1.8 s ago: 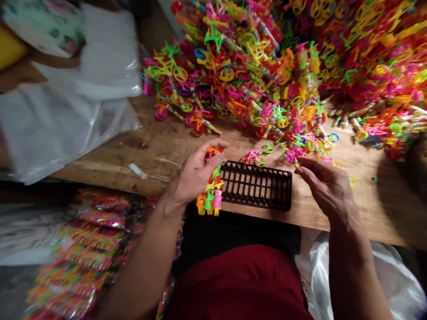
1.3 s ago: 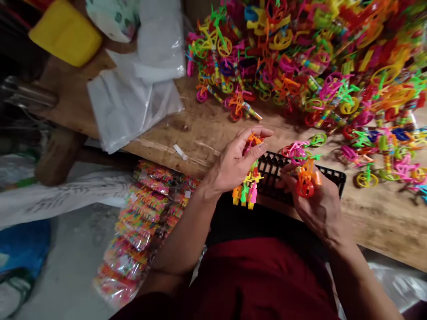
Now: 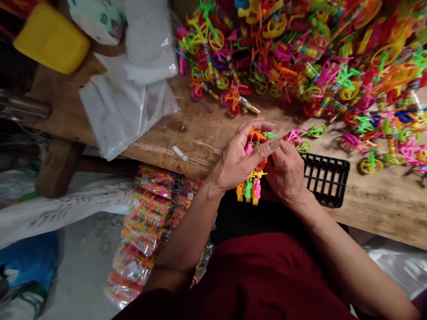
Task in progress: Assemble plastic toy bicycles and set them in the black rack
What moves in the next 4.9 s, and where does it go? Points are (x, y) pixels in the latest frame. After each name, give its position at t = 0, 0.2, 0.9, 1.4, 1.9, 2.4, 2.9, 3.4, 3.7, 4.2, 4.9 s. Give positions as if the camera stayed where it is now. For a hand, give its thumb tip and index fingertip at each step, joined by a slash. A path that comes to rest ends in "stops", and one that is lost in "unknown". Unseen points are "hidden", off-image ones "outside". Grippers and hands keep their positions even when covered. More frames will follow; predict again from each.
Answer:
pink toy bicycle with lime wheels: hidden hidden hidden hidden (296, 184) (274, 191) (270, 191) stops
green toy bicycle with yellow wheels: hidden hidden hidden hidden hidden hidden hidden hidden hidden (343, 102) (357, 153)
left hand: (281, 141)/(275, 130) (282, 145)/(275, 130) (280, 136)/(276, 133) (284, 142)/(272, 117) (283, 141)/(281, 137) (283, 141)/(281, 137) (280, 141)/(281, 137) (286, 138)/(279, 135) (287, 135)/(278, 134) (284, 136)/(277, 135) (285, 141)/(281, 135)
right hand: (268, 149)/(261, 156) (277, 156)/(269, 150) (392, 138)/(386, 143) (389, 152)/(389, 150) (287, 190)/(281, 184) (276, 190)/(266, 188) (275, 189)/(264, 182) (341, 173)/(332, 165) (409, 120)/(390, 124) (330, 101)/(331, 118) (322, 160)/(330, 162)

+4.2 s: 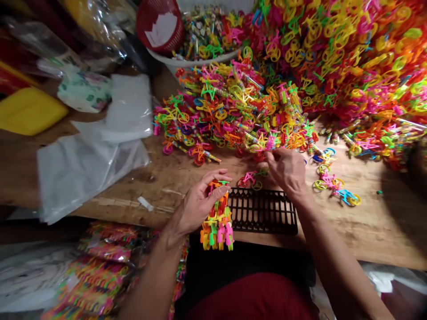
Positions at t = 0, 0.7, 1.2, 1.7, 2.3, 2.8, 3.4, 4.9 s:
green toy bicycle with yellow wheels: (270, 156) (282, 191) (248, 195) (235, 196) (233, 201) stops
left hand: (230, 185)/(230, 182) (232, 189)/(232, 182) (232, 186)/(235, 184) (233, 187)/(234, 181) (230, 181)/(234, 172) (223, 176)/(230, 167) (238, 255)/(191, 215) (217, 230)/(222, 223)
right hand: (266, 153)/(270, 164) (267, 197)/(274, 197) (243, 195)/(239, 195) (240, 198)/(235, 201) (239, 226)/(233, 221) (235, 225)/(230, 225) (235, 229)/(230, 229) (234, 227)/(231, 231)

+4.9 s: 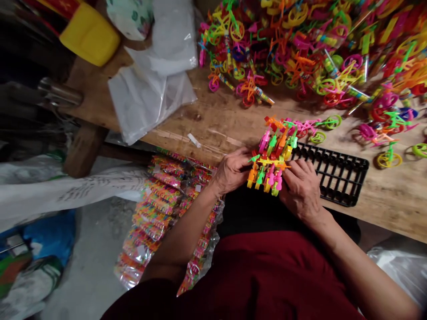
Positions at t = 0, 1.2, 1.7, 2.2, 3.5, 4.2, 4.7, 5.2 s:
pink toy bicycle with red wheels: (305, 128) (305, 128) (305, 128) (305, 128) (305, 128) (305, 128) (305, 128) (317, 117)
left hand: (264, 172)/(268, 167) (218, 156)/(222, 148) (303, 139)/(313, 107) (299, 138)/(312, 116) (302, 137)/(309, 113) (302, 137)/(308, 112) (303, 136)/(309, 112) (306, 132)/(310, 110)
right hand: (279, 174)/(275, 177) (301, 174)/(291, 167) (353, 111)/(345, 110) (365, 120)/(348, 116) (388, 154)/(390, 141) (342, 124)/(337, 125) (328, 126)/(330, 113) (324, 124)/(312, 119)

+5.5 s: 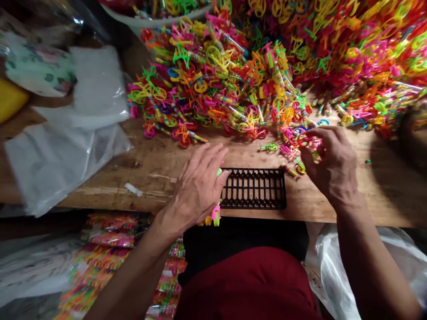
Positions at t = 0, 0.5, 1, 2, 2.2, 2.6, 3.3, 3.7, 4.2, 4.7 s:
pink toy bicycle with red wheels: (312, 147) (358, 226) (389, 282) hidden hidden hidden hidden hidden hidden hidden
blue toy bicycle with yellow wheels: (337, 168) (337, 168) (337, 168) (333, 177) (328, 178) (321, 175) (321, 175) (313, 181) (282, 170) (265, 174)
small candy tube: (291, 172) (291, 172) (291, 172) (291, 172) (291, 172) (291, 172) (308, 184) (319, 192) (288, 189) (291, 180)
left hand: (225, 170)/(226, 150) (228, 169)/(230, 149) (232, 171)/(232, 147) (230, 170)/(226, 148) (231, 170)/(225, 148) (229, 170)/(225, 149) (229, 170)/(225, 148) (228, 168)/(228, 148) (248, 174)/(242, 158) (274, 173)/(262, 176)
right hand: (302, 147)/(301, 134) (276, 142)/(266, 138) (396, 284)/(405, 293) (333, 183)/(336, 177) (328, 187)/(332, 181) (327, 180)/(331, 169) (329, 186)/(331, 174) (311, 192)/(314, 182) (280, 188)/(284, 175) (288, 188)/(280, 158)

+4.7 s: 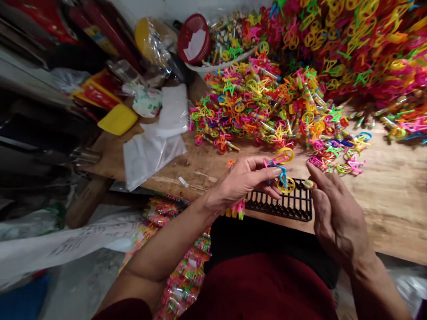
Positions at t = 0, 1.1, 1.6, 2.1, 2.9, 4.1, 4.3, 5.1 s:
blue toy bicycle with yellow wheels: (284, 175) (296, 198) (304, 196) (294, 194) (283, 198) (250, 206) (258, 202) (251, 207)
small candy tube: (309, 184) (314, 198) (307, 188) hidden hidden hidden hidden hidden
left hand: (291, 174)/(281, 178) (301, 197)/(293, 196) (321, 188)/(298, 193) (278, 165)/(280, 169) (267, 155)/(272, 149) (247, 170)/(256, 162) stops
right hand: (306, 191)/(299, 164) (304, 202)/(305, 195) (309, 199)/(307, 189) (291, 199)/(287, 192) (276, 201)/(271, 198) (255, 205)/(249, 210) (256, 206)/(251, 207) (255, 208)/(246, 207)

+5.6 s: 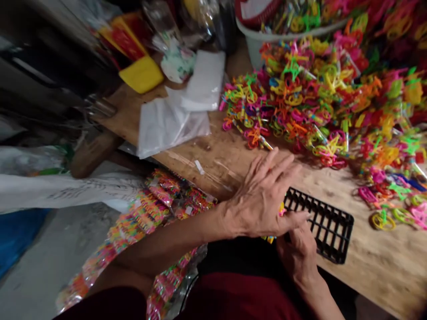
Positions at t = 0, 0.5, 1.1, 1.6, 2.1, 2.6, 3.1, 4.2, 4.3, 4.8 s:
orange toy bicycle with pink handlebars: hidden hidden (279, 140) (325, 207) (296, 181) (282, 179) (281, 184) stops
yellow toy bicycle with green handlebars: hidden (241, 94) (241, 94) (241, 94) (243, 95) (238, 93) (241, 111) (283, 92) (283, 80) (360, 105)
pink toy bicycle with orange wheels: hidden hidden hidden hidden hidden hidden hidden (338, 149) (344, 159) (357, 154)
left hand: (310, 218)/(302, 167) (231, 122)/(233, 121) (247, 118)/(243, 125) unknown
right hand: (284, 221)/(275, 222) (316, 190)/(313, 186) (288, 151)/(288, 153) (303, 206)/(299, 203) (287, 183)/(279, 180) (281, 184)/(274, 184) (283, 188)/(277, 181) (329, 168)/(329, 165) (337, 181)/(337, 176) (343, 176)/(341, 173)

